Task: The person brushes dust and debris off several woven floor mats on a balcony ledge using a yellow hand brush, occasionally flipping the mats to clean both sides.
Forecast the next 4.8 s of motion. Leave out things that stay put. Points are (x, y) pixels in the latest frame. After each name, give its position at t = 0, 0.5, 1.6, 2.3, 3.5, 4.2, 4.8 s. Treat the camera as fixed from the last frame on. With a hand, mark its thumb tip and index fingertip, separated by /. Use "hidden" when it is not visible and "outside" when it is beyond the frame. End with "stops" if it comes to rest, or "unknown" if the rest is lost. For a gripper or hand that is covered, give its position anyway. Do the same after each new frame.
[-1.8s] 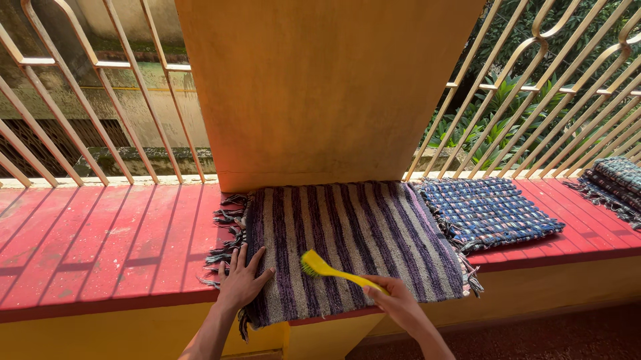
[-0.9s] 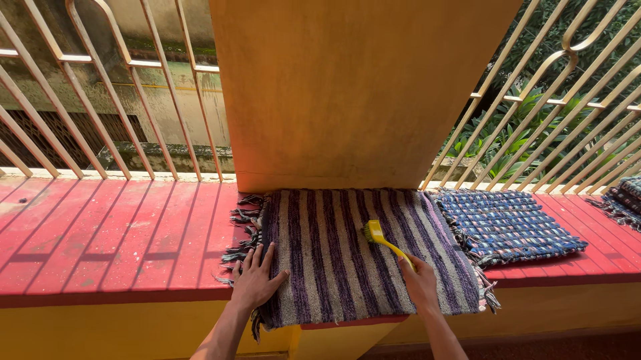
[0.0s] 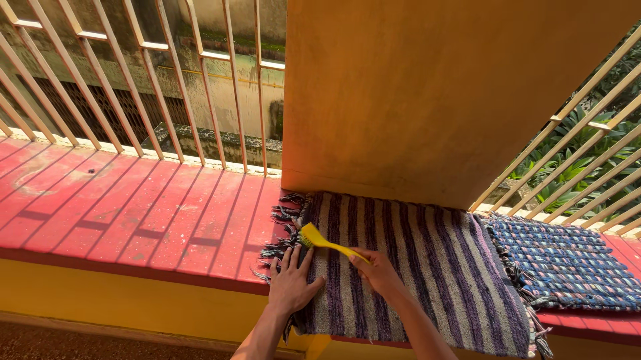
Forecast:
yellow hand brush: (332, 246) (315, 229) (397, 223) (336, 239) (367, 266) (400, 277) (394, 286)
purple and grey striped mat: (403, 270) (403, 270) (403, 270) (403, 270) (403, 266) (426, 267) (410, 265)
left hand: (323, 279)/(308, 247) (322, 278)/(309, 246) (320, 277)/(307, 243) (330, 288)/(305, 241) (280, 231)/(289, 232) (311, 254)/(307, 248) (345, 276)/(331, 282)
right hand: (356, 255)/(351, 249) (346, 237)/(344, 230) (392, 232)/(400, 227) (350, 254)/(348, 244) (369, 290)/(373, 272) (417, 305)/(417, 289) (413, 312)/(412, 296)

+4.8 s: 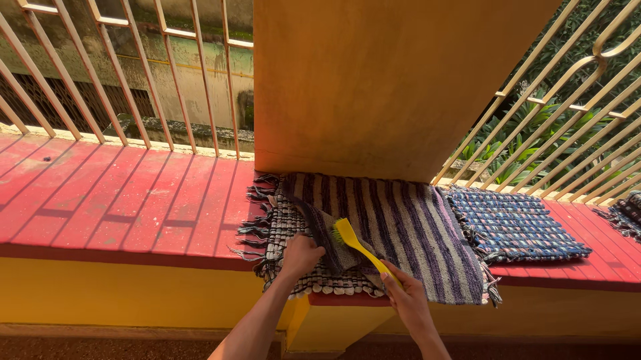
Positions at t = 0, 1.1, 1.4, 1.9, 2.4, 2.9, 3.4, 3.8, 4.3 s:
yellow hand brush: (367, 254) (364, 283) (384, 284) (395, 295) (370, 282) (261, 162) (244, 188) (250, 186) (260, 185)
purple and grey striped mat: (381, 235) (369, 235) (356, 230) stops
left hand: (322, 250)/(308, 258) (276, 245)/(271, 245) (279, 244)/(272, 243) (279, 244)/(273, 240) (277, 252)/(271, 246) (296, 275)/(274, 252) stops
right hand: (384, 274)/(383, 262) (394, 302)/(385, 296) (411, 314)/(392, 308) (420, 325)/(403, 325) (400, 306)/(381, 309) (289, 189)/(272, 196) (274, 191)/(269, 203) (266, 184)/(268, 195) (283, 187)/(281, 198)

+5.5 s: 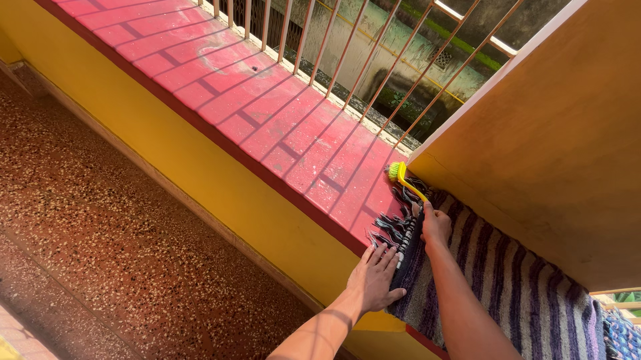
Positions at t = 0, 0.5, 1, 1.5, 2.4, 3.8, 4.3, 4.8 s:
yellow hand brush: (411, 187) (420, 184) (420, 163) (427, 173) (451, 200) (462, 182) (472, 196) (471, 189)
right hand: (428, 203)/(425, 214) (429, 197)/(435, 206) (419, 182)/(425, 185) (427, 198)/(434, 194) (475, 217)/(461, 218) (461, 214)/(472, 203) (462, 228)/(472, 218) (464, 229)/(478, 215)

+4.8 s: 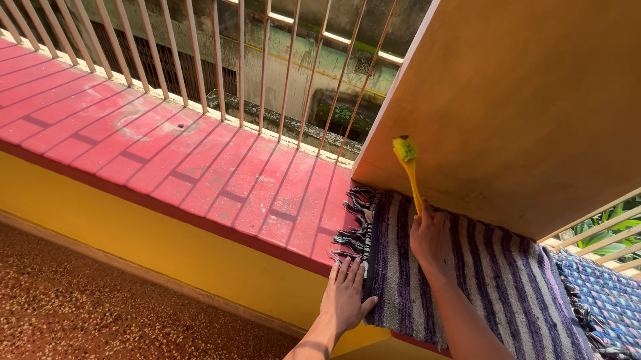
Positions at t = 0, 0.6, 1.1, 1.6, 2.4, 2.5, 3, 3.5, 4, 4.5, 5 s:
yellow hand brush: (412, 178) (420, 206) (429, 213) (438, 209) (355, 186) (365, 169) (370, 206) (376, 217) (385, 216) (379, 250) (368, 248)
right hand: (417, 216)/(425, 199) (443, 230)/(443, 233) (449, 231)/(439, 237) (458, 233)/(446, 232) (379, 200)/(377, 204) (381, 201)/(380, 200) (393, 217)/(395, 218) (398, 231)/(400, 228) (415, 235)/(412, 237) (395, 269)/(396, 253) (381, 249)/(382, 243)

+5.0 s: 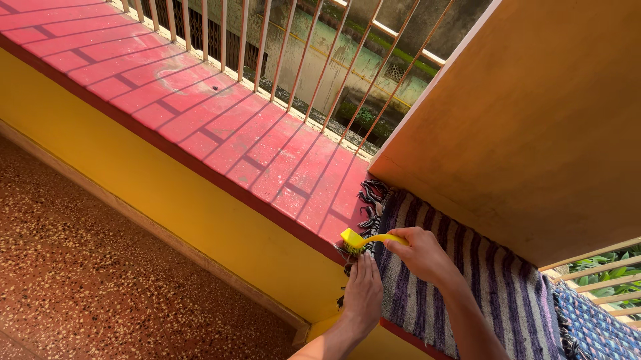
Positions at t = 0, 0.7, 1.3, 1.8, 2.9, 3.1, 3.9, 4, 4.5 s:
yellow hand brush: (375, 238) (396, 253) (324, 261) (371, 267) (359, 232) (361, 236) (344, 244) (339, 249) (329, 266)
left hand: (373, 294)/(368, 260) (375, 297)/(371, 261) (390, 309)/(385, 277) (387, 310)/(385, 282) (379, 311)/(377, 278) (380, 310)/(377, 277) (386, 307)/(383, 280) (387, 307)/(384, 283) (379, 302)/(382, 274)
right hand: (388, 240)/(389, 236) (439, 275)/(427, 272) (365, 278)/(356, 282) (408, 294)/(392, 298) (388, 252)/(381, 261) (391, 257)/(386, 262) (365, 265)/(370, 253) (357, 272)/(364, 257) (339, 292)/(346, 274)

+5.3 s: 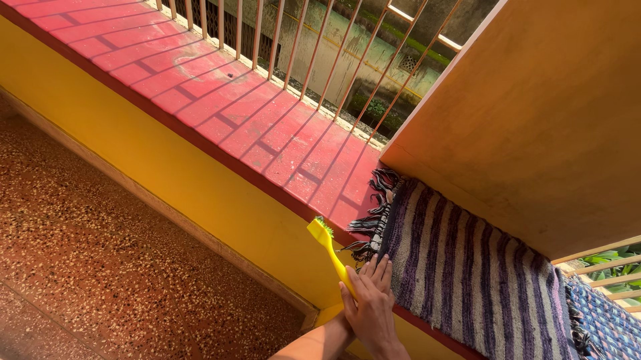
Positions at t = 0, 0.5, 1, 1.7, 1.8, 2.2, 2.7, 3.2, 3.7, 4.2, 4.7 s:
yellow hand brush: (335, 259) (333, 260) (338, 264) (334, 263) (320, 259) (335, 259) (391, 232) (391, 238) (433, 256) (507, 333) outside
left hand: (385, 292)/(385, 262) (385, 293)/(386, 261) (385, 294)/(386, 261) (383, 294)/(387, 263) (382, 289)/(390, 263) (381, 294)/(387, 263) (386, 293)/(386, 264) (392, 302)/(390, 268) (384, 289)/(385, 263) (392, 236)/(387, 224) (395, 230)/(387, 214)
right hand: (344, 284)/(350, 267) (344, 288)/(348, 267) (346, 279)/(349, 265) (347, 282)/(344, 260) (345, 283)/(339, 261) (346, 277)/(352, 259) (404, 252)/(407, 245) (409, 269)/(391, 275) (454, 294)/(432, 298) outside outside

